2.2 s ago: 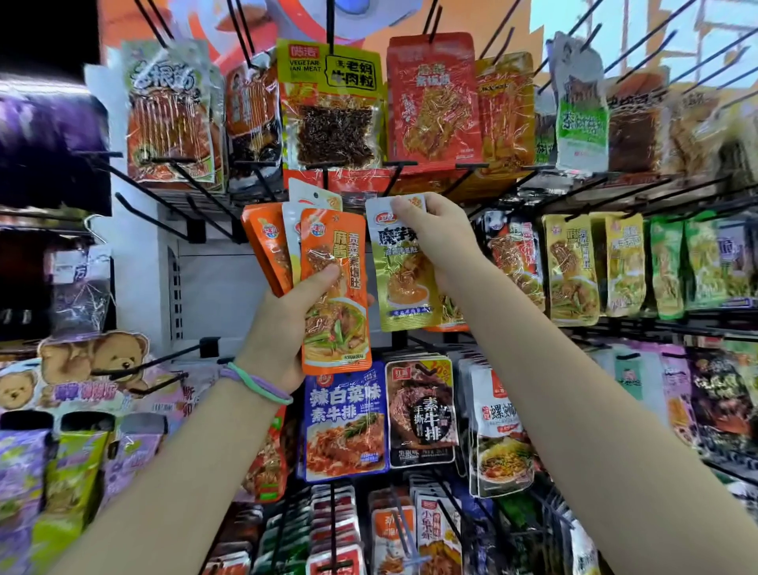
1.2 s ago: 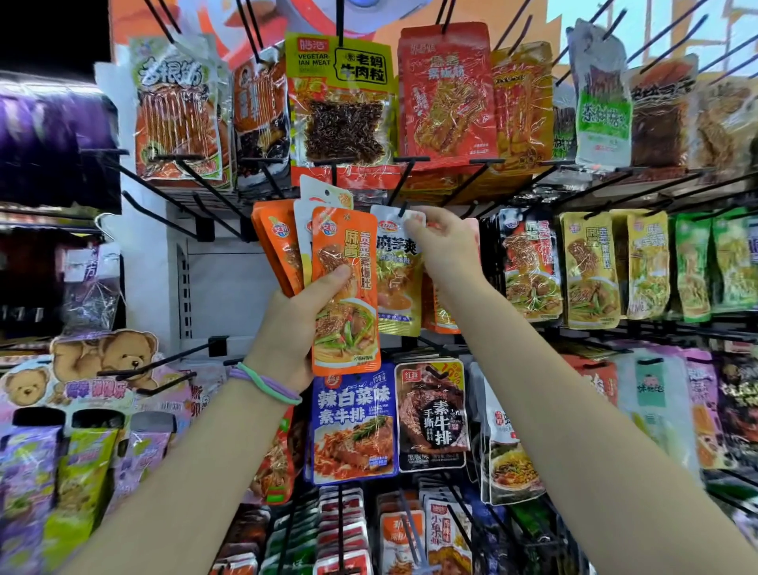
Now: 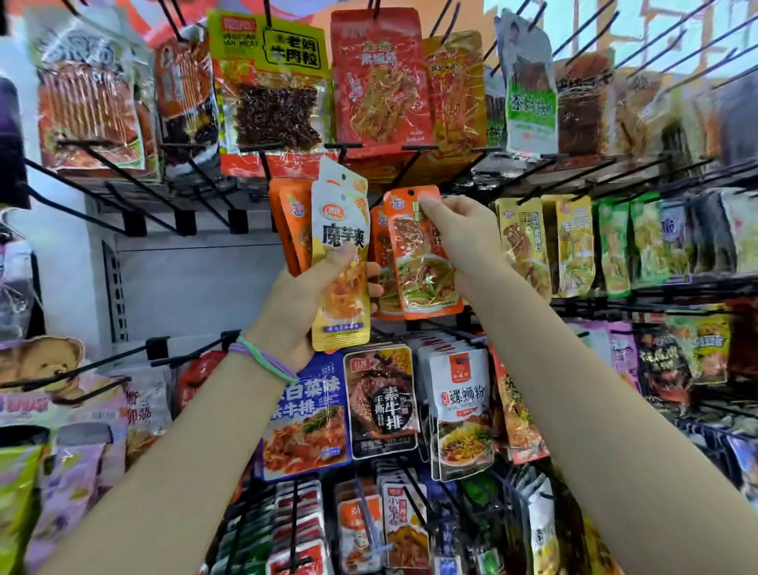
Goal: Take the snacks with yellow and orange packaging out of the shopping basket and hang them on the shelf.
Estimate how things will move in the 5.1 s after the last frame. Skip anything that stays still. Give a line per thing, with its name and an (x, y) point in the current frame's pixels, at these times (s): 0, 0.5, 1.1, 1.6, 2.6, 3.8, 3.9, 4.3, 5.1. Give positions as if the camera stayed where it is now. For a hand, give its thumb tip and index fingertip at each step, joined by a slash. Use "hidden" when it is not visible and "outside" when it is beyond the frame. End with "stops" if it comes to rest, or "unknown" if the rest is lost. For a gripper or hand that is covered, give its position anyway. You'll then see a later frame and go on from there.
orange snack packet: (423, 253) (355, 282) (355, 282) (355, 282) (355, 282) (355, 282) (355, 282) hidden hidden
yellow and white konjac snack packet: (341, 263) (352, 262) (372, 269) (345, 249) (346, 282) hidden hidden hidden hidden
yellow and white konjac snack packet: (346, 173) (349, 174) (291, 244) (285, 248) (315, 250) (344, 255) (319, 221) stops
orange snack packet: hidden hidden (231, 239) (222, 240) (250, 246) (267, 277) (272, 274) (378, 267) (400, 259)
orange snack packet: hidden hidden hidden hidden hidden hidden hidden (308, 253) (338, 274)
bunch of orange snack packets: (293, 225) (294, 228) (209, 240) (198, 244) (223, 244) (222, 248) (225, 248) (291, 254) (299, 253)
left hand: (360, 247)/(365, 246) (364, 261)/(365, 246) (288, 265)/(296, 253) (280, 267)/(286, 254) (302, 272)/(309, 255) (276, 252)/(300, 265) (285, 257)/(306, 261) (349, 241)/(345, 248) (344, 255)/(347, 256)
right hand: (420, 196)/(423, 216) (372, 226)/(379, 248) (357, 242)/(364, 224) (339, 182)/(341, 209) (319, 201)/(334, 235) (364, 189)/(359, 189) (369, 188)/(365, 195) (373, 216)/(394, 249) (417, 189)/(421, 203)

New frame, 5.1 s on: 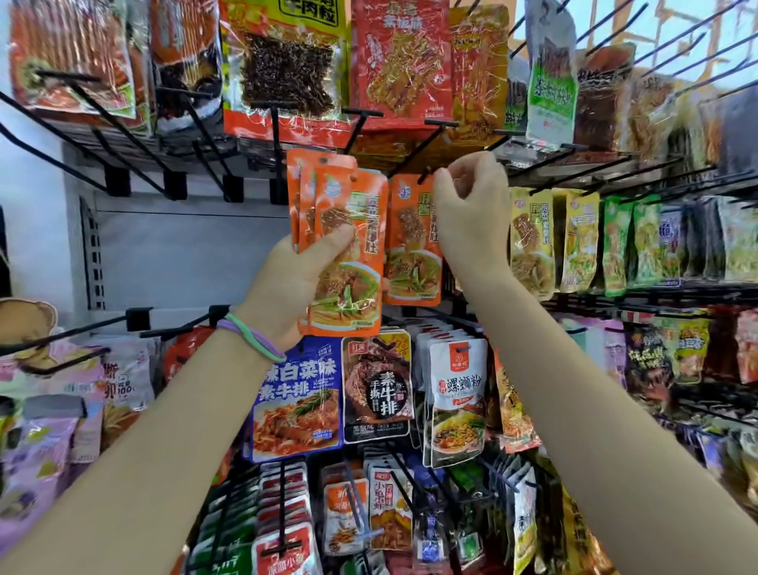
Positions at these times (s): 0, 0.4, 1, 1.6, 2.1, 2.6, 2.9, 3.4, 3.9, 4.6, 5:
orange snack packet: (347, 251) (398, 243) (427, 239) (426, 243) (426, 243) hidden hidden hidden hidden hidden hidden
orange snack packet: hidden (331, 248) (352, 258) (375, 263) (439, 226) (431, 238) (415, 249) hidden hidden hidden hidden
bunch of orange snack packets: (308, 225) (311, 237) (323, 218) (335, 233) (340, 241) (342, 242) (361, 238) (431, 239) (427, 243) (409, 237) hidden
left hand: (357, 231)/(356, 233) (345, 222)/(358, 240) (363, 237)/(362, 241) (369, 239)/(373, 247) (349, 231)/(356, 245) (352, 234)/(361, 244) (374, 231)/(381, 243) (444, 230)/(421, 163) (430, 241)/(407, 178) (515, 306)/(507, 278) outside
right hand: (437, 167)/(440, 183) (409, 195)/(408, 198) (435, 175)/(428, 202) (394, 213)/(387, 219) (440, 170)/(433, 195) (434, 183)/(445, 207) (433, 165)/(417, 203) (440, 174)/(426, 189) (429, 181)/(434, 199) (548, 287)/(541, 278) outside

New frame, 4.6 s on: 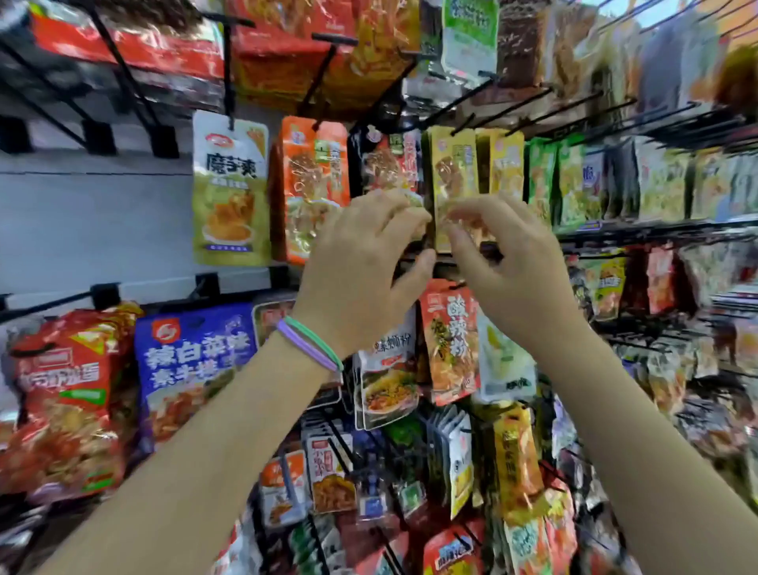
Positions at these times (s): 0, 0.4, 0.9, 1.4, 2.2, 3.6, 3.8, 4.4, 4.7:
yellow and white konjac snack packet: hidden hidden hidden outside outside outside outside (431, 379) (308, 272)
yellow and white konjac snack packet: hidden hidden hidden hidden hidden hidden hidden (425, 504) (315, 395)
bunch of orange and white konjac snack packets: hidden hidden hidden outside outside outside outside (384, 400) (231, 309)
left hand: (436, 260)/(429, 231) outside outside outside outside outside outside (435, 370)/(445, 374) (281, 286)/(309, 283)
right hand: (469, 237)/(464, 229) outside outside outside outside outside outside (420, 361)/(423, 342) (289, 256)/(314, 220)

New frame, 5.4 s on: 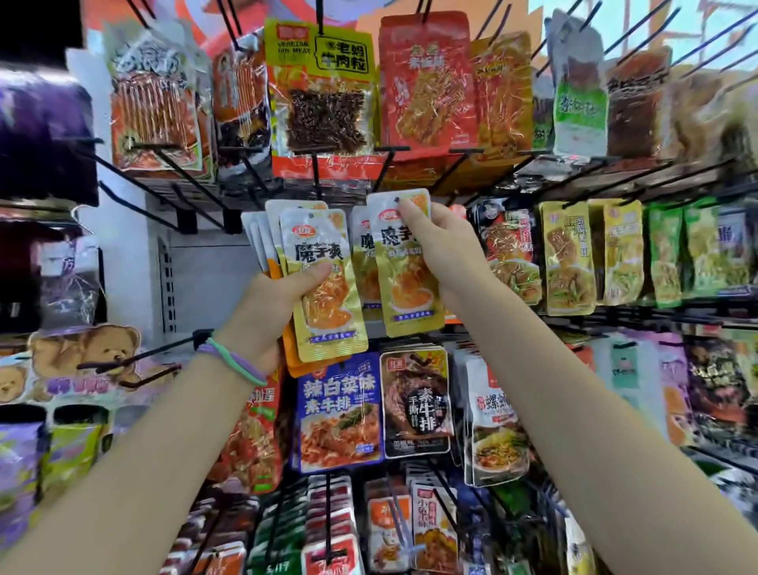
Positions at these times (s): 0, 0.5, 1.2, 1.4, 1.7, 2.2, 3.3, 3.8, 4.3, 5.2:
yellow and white konjac snack packet: (405, 262) (397, 255) (353, 262) (353, 262) (353, 262) hidden hidden hidden hidden hidden
yellow and white konjac snack packet: (323, 285) (327, 281) (392, 253) (394, 247) (399, 250) (400, 283) hidden hidden hidden hidden
yellow and white konjac snack packet: (278, 225) (277, 222) (311, 270) (311, 272) (312, 273) (347, 274) (387, 252) (402, 295) stops
orange and white konjac snack packet: hidden hidden hidden hidden hidden (296, 246) (310, 286) (323, 282) (361, 275) (355, 245)
bunch of orange and white konjac snack packets: (278, 279) (278, 280) (285, 290) (282, 290) (279, 293) (293, 275) (284, 286) (292, 280) (307, 255) (260, 284)
left hand: (332, 269)/(339, 266) (335, 265)/(343, 265) (308, 239)/(339, 264) (306, 238)/(338, 263) (306, 244)/(337, 267) (349, 243)/(355, 243) (309, 246)/(334, 259) (325, 243)/(337, 242) (350, 234)/(347, 238) (260, 243)/(282, 246)
right hand: (397, 188)/(391, 220) (396, 188)/(398, 209) (388, 196)/(381, 207) (391, 179)/(396, 214) (389, 188)/(383, 199) (347, 213)/(357, 230) (370, 183)/(371, 193) (410, 182)/(415, 186) (375, 218)/(371, 226) (335, 179)/(336, 191)

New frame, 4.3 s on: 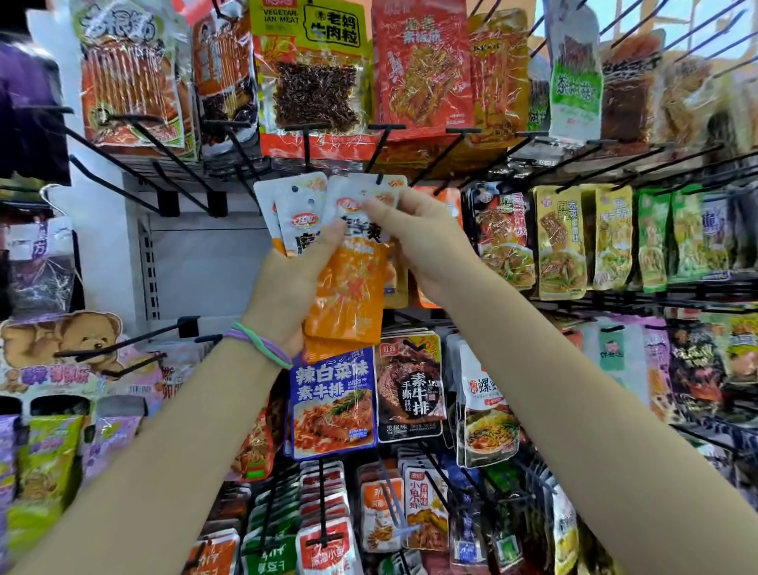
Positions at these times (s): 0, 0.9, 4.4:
orange and white konjac snack packet: (354, 258) (348, 228) hidden
bunch of orange and white konjac snack packets: (298, 237) (249, 268) (213, 222)
left hand: (343, 216)/(340, 220) (249, 225)/(272, 228) (283, 231)/(262, 207)
right hand: (368, 200)/(364, 208) (327, 158)/(328, 171) (279, 172)/(280, 203)

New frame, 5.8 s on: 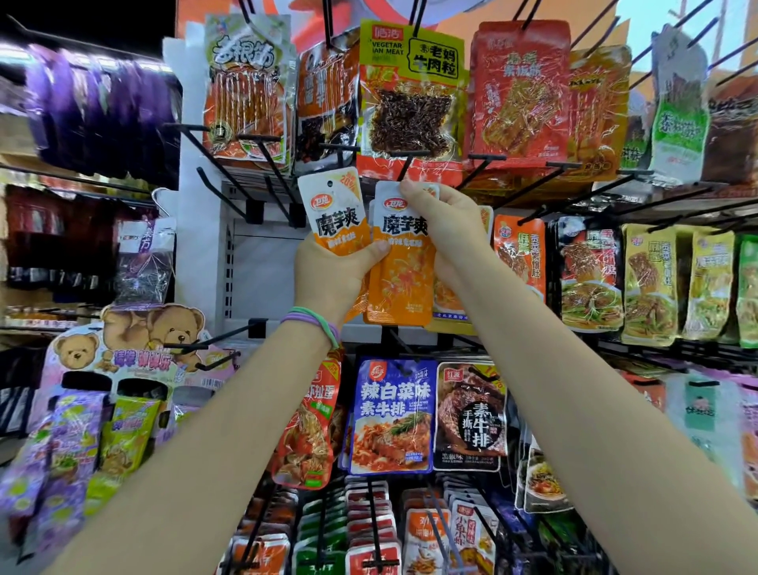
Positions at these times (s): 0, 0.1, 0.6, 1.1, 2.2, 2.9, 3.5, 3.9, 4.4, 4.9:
orange and white konjac snack packet: (403, 254) (403, 252) (387, 259) hidden hidden hidden hidden hidden hidden hidden
bunch of orange and white konjac snack packets: (338, 231) (339, 232) (322, 236) (397, 262) (404, 260) (395, 260) hidden hidden hidden hidden
left hand: (386, 241)/(367, 226) (386, 241)/(368, 225) (339, 215)/(334, 216) (411, 241)/(395, 262) (385, 241)/(384, 251) (488, 349)/(485, 321) outside outside outside outside
right hand: (396, 185)/(395, 200) (392, 178)/(392, 196) (427, 197)/(422, 182) (396, 189)/(395, 212) (417, 213)/(426, 192) (548, 375)/(539, 352) outside outside outside outside

